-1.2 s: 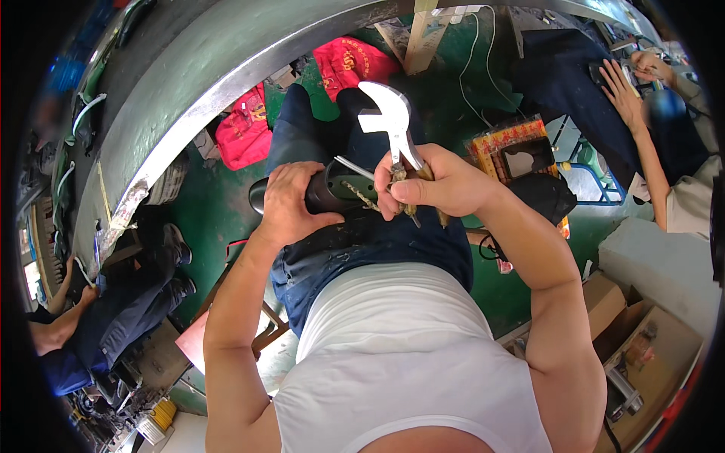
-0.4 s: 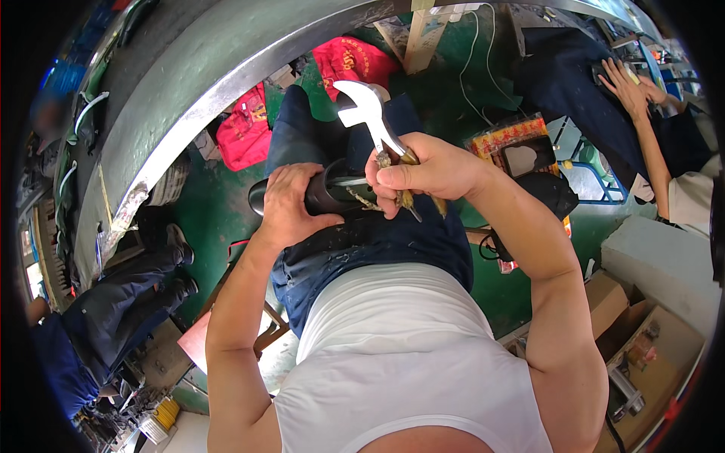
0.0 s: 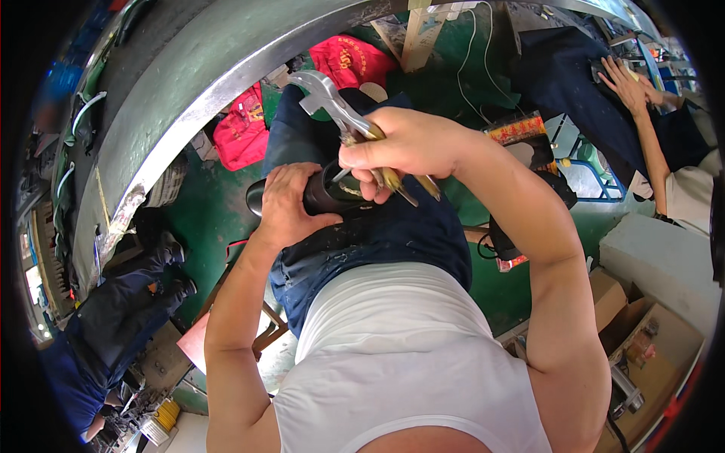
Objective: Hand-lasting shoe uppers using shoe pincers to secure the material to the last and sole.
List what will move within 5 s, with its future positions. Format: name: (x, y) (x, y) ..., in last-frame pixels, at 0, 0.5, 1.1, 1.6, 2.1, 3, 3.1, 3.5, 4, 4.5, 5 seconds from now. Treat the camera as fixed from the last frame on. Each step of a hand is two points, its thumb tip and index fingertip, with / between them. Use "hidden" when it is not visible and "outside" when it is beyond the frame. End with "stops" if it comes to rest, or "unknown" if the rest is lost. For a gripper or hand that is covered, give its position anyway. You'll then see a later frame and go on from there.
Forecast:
metal shoe pincers: (356, 128) (332, 142) (430, 133) (426, 160) (426, 163) (391, 184) (384, 179) (387, 173) (376, 173) (394, 183) (391, 171)
black boot on a last: (326, 193) (324, 191) (328, 186) (322, 193) (351, 177) (358, 169) (357, 172) (358, 172) (358, 171) (364, 173) (369, 172)
left hand: (333, 216)/(319, 169) (334, 213)/(321, 166) (336, 210)/(320, 165) (265, 218)/(276, 162) (349, 228)/(322, 161) (337, 176)/(326, 160) (335, 174)/(326, 161) (334, 168)/(332, 164) (339, 173)/(333, 156) (352, 195)/(348, 198) (342, 174)/(337, 155)
right hand: (343, 159)/(360, 174) (345, 186)/(356, 180) (425, 152)/(431, 133) (406, 175)/(411, 170) (404, 170)/(408, 165) (403, 211)/(400, 211) (392, 201)/(389, 206) (403, 201)/(394, 199) (389, 199)/(391, 201) (422, 200)/(415, 176) (428, 193)/(437, 175)

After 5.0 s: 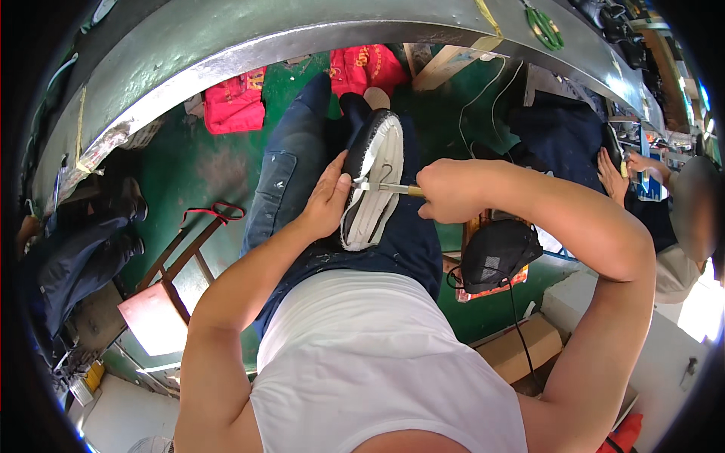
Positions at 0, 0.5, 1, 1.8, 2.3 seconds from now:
metal shoe pincers: (399, 189) (401, 193) (405, 179) (403, 139) (393, 143)
left hand: (345, 176)/(342, 154) (362, 199)/(340, 141) (361, 187)/(335, 141) (361, 174)/(367, 141) (362, 177)/(358, 138)
right hand: (430, 220)/(439, 205) (414, 200)/(413, 186) (416, 199)/(412, 176) (404, 166)/(406, 176) (393, 149)/(406, 172)

